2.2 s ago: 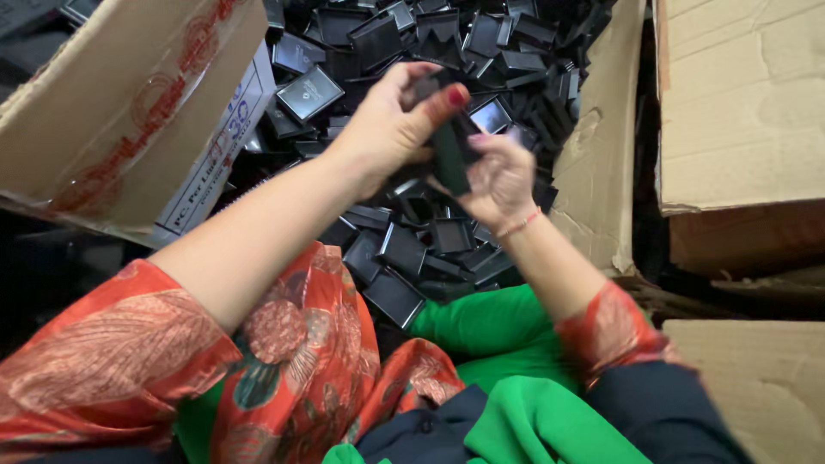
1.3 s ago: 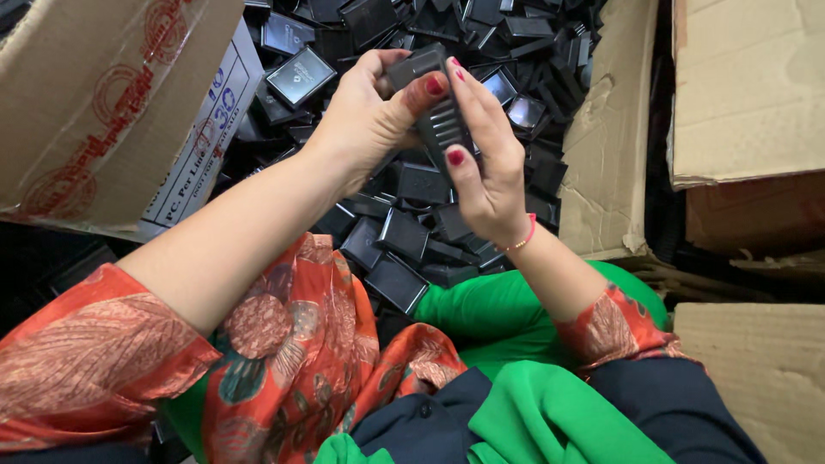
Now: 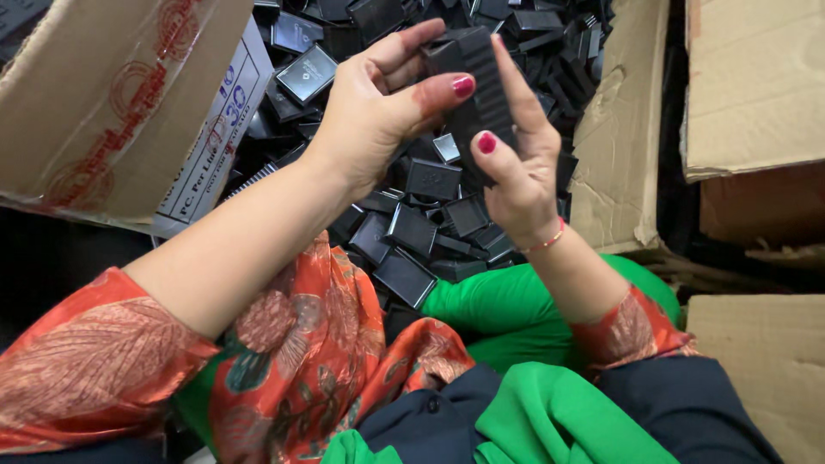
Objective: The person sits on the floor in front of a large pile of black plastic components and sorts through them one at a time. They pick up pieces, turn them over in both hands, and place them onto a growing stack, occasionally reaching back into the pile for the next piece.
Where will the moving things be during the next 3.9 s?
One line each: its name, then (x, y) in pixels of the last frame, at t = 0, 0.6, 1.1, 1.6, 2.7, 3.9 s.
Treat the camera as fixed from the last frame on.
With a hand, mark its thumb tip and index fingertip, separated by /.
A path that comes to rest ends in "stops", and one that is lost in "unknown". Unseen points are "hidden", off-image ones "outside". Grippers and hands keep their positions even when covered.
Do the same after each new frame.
black ribbed plastic case: (474, 103) (466, 113) (421, 149) hidden hidden hidden
black ribbed plastic case: hidden hidden hidden hidden (394, 98) (415, 68)
left hand: (453, 85)/(442, 25) (442, 103)/(430, 31) (460, 159)/(359, 70) (444, 119)/(419, 89) (426, 87)/(366, 38) (425, 90)/(392, 14)
right hand: (481, 142)/(498, 51) (452, 169)/(480, 55) (447, 182)/(458, 110) (439, 181)/(443, 147) (465, 198)/(451, 144) (453, 107)/(450, 45)

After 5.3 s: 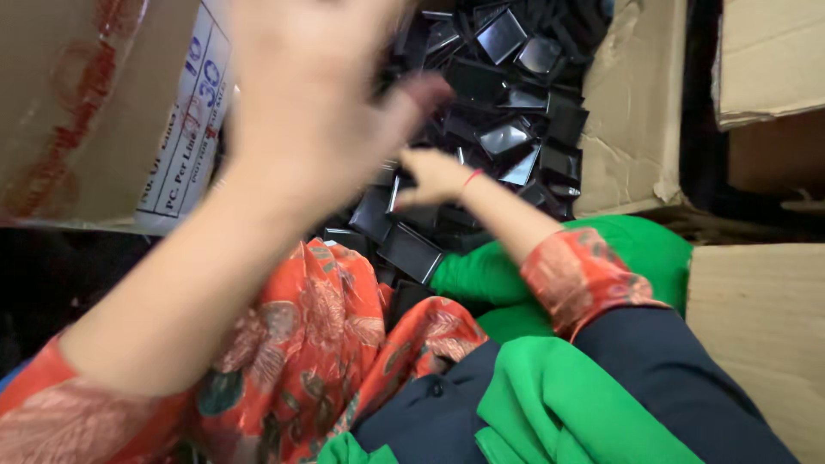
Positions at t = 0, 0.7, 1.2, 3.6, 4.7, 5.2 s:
black plastic case: hidden (441, 117) (375, 75) hidden hidden hidden
black ribbed plastic case: hidden hidden hidden hidden (383, 74) (337, 62)
left hand: (426, 99)/(397, 19) (420, 18)/(475, 71) (363, 9)/(390, 33) (368, 77)/(345, 45) (369, 33)/(342, 11) outside
right hand: (397, 206)/(387, 154) (453, 57)/(457, 15) (430, 187)/(457, 155) (402, 201)/(412, 187) (377, 119)/(402, 31) (387, 158)/(386, 99)

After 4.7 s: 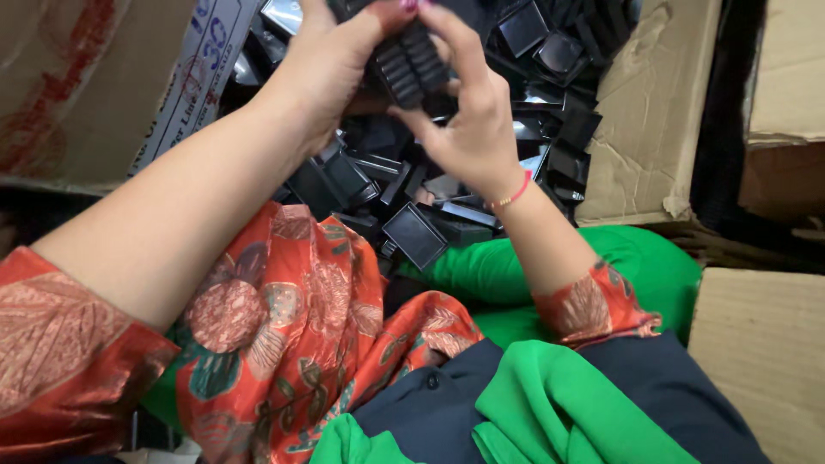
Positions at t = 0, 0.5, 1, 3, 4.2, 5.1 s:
black ribbed plastic case: (406, 54) (357, 36) (429, 44) hidden hidden hidden
black ribbed plastic case half: hidden hidden hidden hidden (374, 61) (458, 22)
black rectangular plastic tray: (415, 235) (415, 235) (415, 235) (415, 235) (400, 231) (497, 21)
left hand: (398, 7)/outside outside (428, 0)/outside (470, 86)/(442, 27) (345, 3)/(377, 39) (474, 23)/outside
right hand: (394, 102)/(434, 9) (394, 143)/(399, 82) (486, 29)/(489, 15) (438, 148)/(440, 106) (396, 261)/(386, 190) (515, 77)/(537, 23)

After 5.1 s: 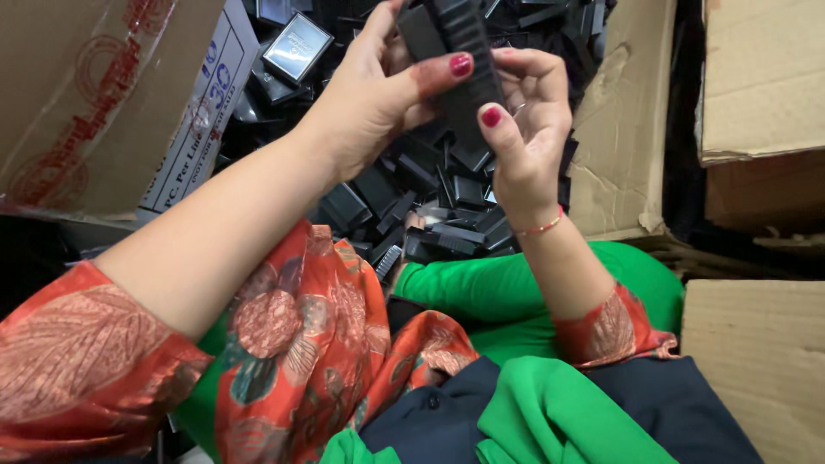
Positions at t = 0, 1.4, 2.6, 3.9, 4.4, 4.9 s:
black ribbed plastic case half: hidden hidden (415, 110) (453, 95) (363, 117) hidden
black rectangular plastic cover: hidden (418, 243) (501, 51) (470, 96) (382, 115) hidden
left hand: (455, 66)/(440, 1) (412, 152)/(389, 93) (407, 77)/(421, 45) (437, 74)/(430, 26) (422, 172)/(304, 73) (477, 137)/(462, 88)
right hand: (493, 110)/(510, 64) (444, 255)/(441, 237) (539, 60)/(545, 30) (461, 162)/(488, 59) (439, 170)/(446, 94) (408, 219)/(388, 197)

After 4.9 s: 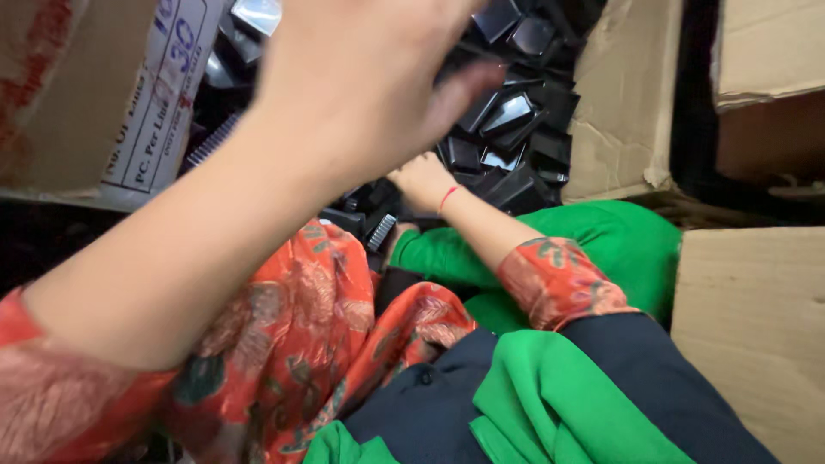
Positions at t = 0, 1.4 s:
right hand: (401, 186)/(380, 164) (415, 108)/(419, 100)

